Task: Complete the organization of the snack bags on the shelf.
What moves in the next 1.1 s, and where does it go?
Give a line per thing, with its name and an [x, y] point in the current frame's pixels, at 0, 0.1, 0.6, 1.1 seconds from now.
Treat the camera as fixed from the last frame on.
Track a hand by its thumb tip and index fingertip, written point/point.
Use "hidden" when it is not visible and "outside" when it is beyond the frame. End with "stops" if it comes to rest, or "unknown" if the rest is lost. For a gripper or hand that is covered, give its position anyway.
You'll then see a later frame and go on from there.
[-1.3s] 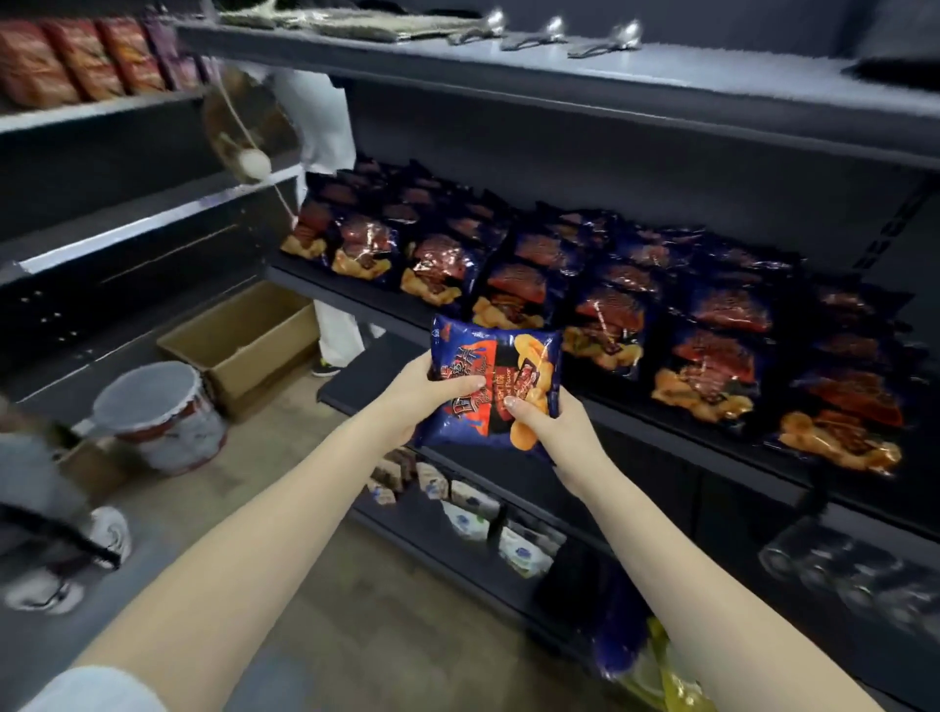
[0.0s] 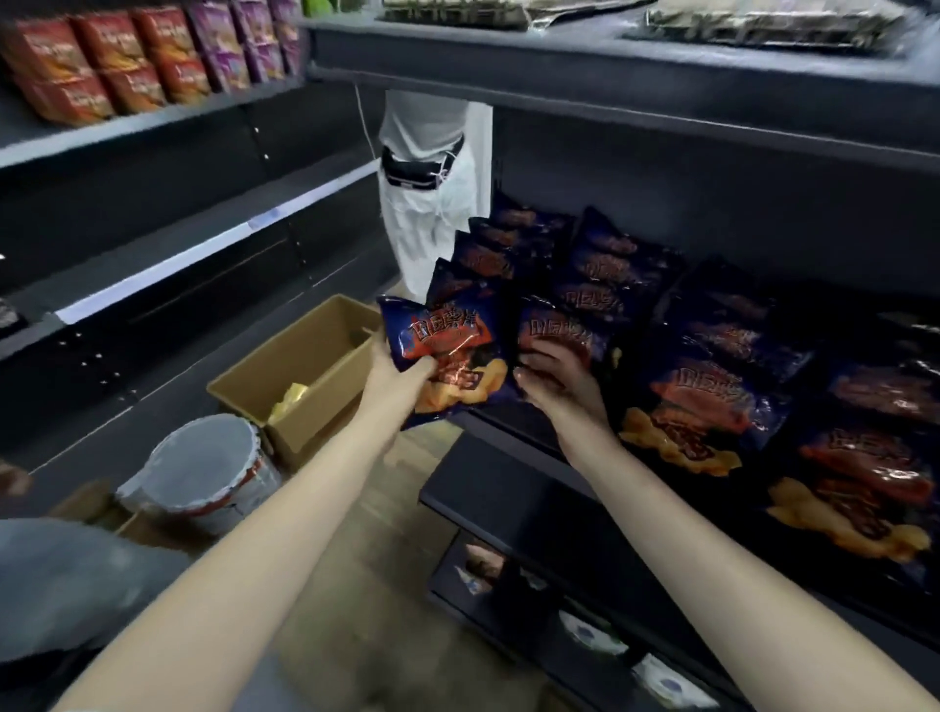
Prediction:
dark blue snack bag: [448, 354] [440, 333] [436, 331] [440, 340]
left hand: [430, 360]/[407, 327] [422, 335]/[399, 303] [423, 348]/[427, 291] [432, 313]/[428, 279]
right hand: [516, 372]/[526, 342] [489, 373]/[498, 344] [475, 366]/[498, 326] [438, 351]/[476, 309]

